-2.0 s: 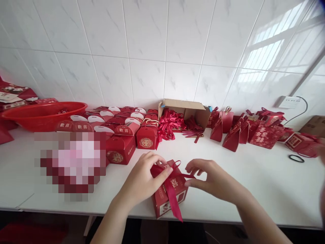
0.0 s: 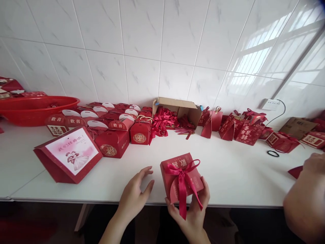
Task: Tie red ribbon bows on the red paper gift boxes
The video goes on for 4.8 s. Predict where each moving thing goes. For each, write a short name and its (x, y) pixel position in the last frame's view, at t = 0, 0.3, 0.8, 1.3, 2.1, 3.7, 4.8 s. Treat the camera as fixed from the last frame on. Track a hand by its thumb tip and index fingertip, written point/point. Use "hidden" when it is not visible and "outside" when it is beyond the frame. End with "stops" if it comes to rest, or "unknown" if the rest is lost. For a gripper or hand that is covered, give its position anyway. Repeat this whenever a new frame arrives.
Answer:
red gift box with ribbon bow: (181, 178) (166, 176) (168, 177) (167, 175) (164, 179) (164, 181) (240, 144)
left hand: (153, 179)/(151, 168) (149, 165)/(152, 158) (159, 164)/(158, 164) (162, 162)/(158, 162) (171, 166)/(168, 166) (135, 155)/(138, 157) unknown
right hand: (170, 199)/(201, 178) (170, 198)/(189, 171) (185, 166)/(177, 163) (181, 167)/(180, 167) (176, 166)/(184, 170) (166, 167)/(166, 169) (194, 150)/(190, 145)

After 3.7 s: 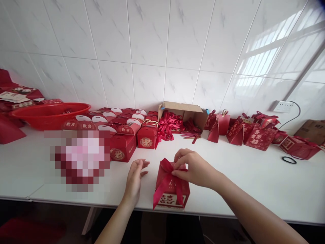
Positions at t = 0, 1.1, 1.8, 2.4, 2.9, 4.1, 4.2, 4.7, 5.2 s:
red gift box with ribbon bow: (172, 186) (244, 147) stops
red gift box with pink wedding picture: (82, 159) (82, 159) (153, 153) (151, 156) (151, 156) (143, 152) (143, 152) (144, 151) (142, 142)
tan handle strap: hidden hidden hidden hidden hidden hidden (205, 130) (201, 125) (165, 153)
right hand: (174, 173)/(173, 175) (201, 155)/(197, 150) (163, 139)/(160, 130) (158, 142)/(159, 144) (170, 130)/(168, 137) (203, 131)/(204, 131) (206, 127)/(206, 126) (203, 121)/(201, 121) (168, 149)/(163, 155)

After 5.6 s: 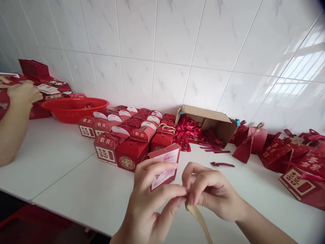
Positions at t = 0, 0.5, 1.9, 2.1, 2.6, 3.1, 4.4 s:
red gift box with pink wedding picture: (164, 167) (164, 167) (175, 177) (175, 176) (176, 177) (181, 176) (188, 188)
tan handle strap: (199, 218) (193, 207) (171, 181) (171, 181) (172, 181) (177, 172) (168, 210)
left hand: (173, 193)/(185, 195) (170, 182)/(180, 186) (172, 164)/(170, 163) (170, 163)/(167, 163) (172, 165)/(170, 166) (176, 176)/(170, 159) (163, 182)/(170, 178)
right hand: (193, 202)/(193, 211) (185, 189)/(183, 196) (181, 169)/(177, 171) (181, 169)/(177, 171) (181, 165)/(178, 168) (184, 163)/(189, 162) (188, 202)/(196, 198)

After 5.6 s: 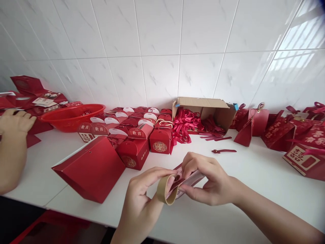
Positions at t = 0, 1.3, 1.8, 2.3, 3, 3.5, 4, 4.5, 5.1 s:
red gift box with pink wedding picture: (184, 181) (177, 178) (177, 174) (193, 168) (204, 171) (190, 180) (177, 184) (165, 187) (182, 182)
tan handle strap: (167, 190) (169, 192) (174, 190) (185, 178) (192, 165) (182, 166) (174, 171) (162, 166) (176, 161)
left hand: (174, 180)/(179, 177) (178, 186)/(183, 180) (184, 189)/(183, 173) (181, 178)/(179, 170) (178, 169)/(177, 168) (174, 169)/(172, 169) (173, 173)/(172, 174) (173, 169)/(172, 169) (177, 167)/(175, 163)
right hand: (182, 189)/(185, 184) (183, 184)/(186, 179) (187, 180)/(194, 182) (186, 179)/(195, 179) (183, 173)/(191, 171) (177, 172)/(185, 169) (177, 174)/(173, 172) (177, 171)/(177, 176) (185, 172)/(178, 172)

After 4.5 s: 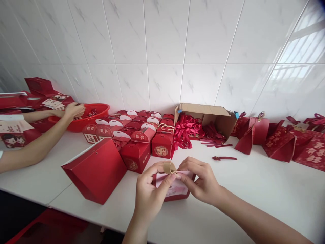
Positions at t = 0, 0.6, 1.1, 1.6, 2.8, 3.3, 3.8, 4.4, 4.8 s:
red gift box with pink wedding picture: (172, 186) (185, 182) (222, 166) (271, 151) (269, 155) (269, 155) (269, 155) (269, 155) hidden
tan handle strap: (169, 167) (181, 164) (226, 142) (282, 131) (277, 138) (277, 138) (277, 138) (277, 138) hidden
dark red handle strap: (224, 158) (224, 158) (224, 158) (224, 158) (205, 149) (198, 191) (195, 194) (194, 206) (190, 191)
left hand: (175, 172)/(174, 172) (179, 171)/(177, 167) (184, 173)/(175, 158) (182, 167)/(173, 157) (176, 169)/(174, 164) (185, 185)/(189, 182) (185, 192)/(195, 190) (186, 186)/(190, 198) (117, 154)/(82, 153)
right hand: (179, 175)/(178, 179) (187, 176)/(179, 176) (224, 150)/(229, 153) (264, 124)/(260, 126) (204, 151)/(207, 151) (200, 191)/(203, 195) (198, 201)/(197, 195) (198, 203)/(193, 197) (192, 187)/(193, 181)

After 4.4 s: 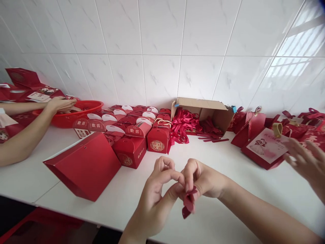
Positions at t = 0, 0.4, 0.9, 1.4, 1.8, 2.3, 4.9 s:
dark red handle strap: (189, 202) (187, 185) (191, 186) (171, 171) (171, 169) (170, 170) (179, 234)
plain red tapered gift box: (85, 165) (88, 162) (122, 182) (171, 183) (172, 182) (178, 181) (188, 204)
left hand: (181, 181)/(185, 194) (105, 149)/(64, 147) (102, 165)/(64, 151) (159, 157)/(156, 158) (164, 161)/(162, 168) (165, 169)/(168, 174) (170, 208)/(179, 197)
right hand: (194, 199)/(188, 192) (188, 182)/(189, 175) (191, 195)/(198, 185) (170, 173)/(172, 169) (172, 169)/(172, 165) (174, 170)/(177, 156) (206, 239)/outside

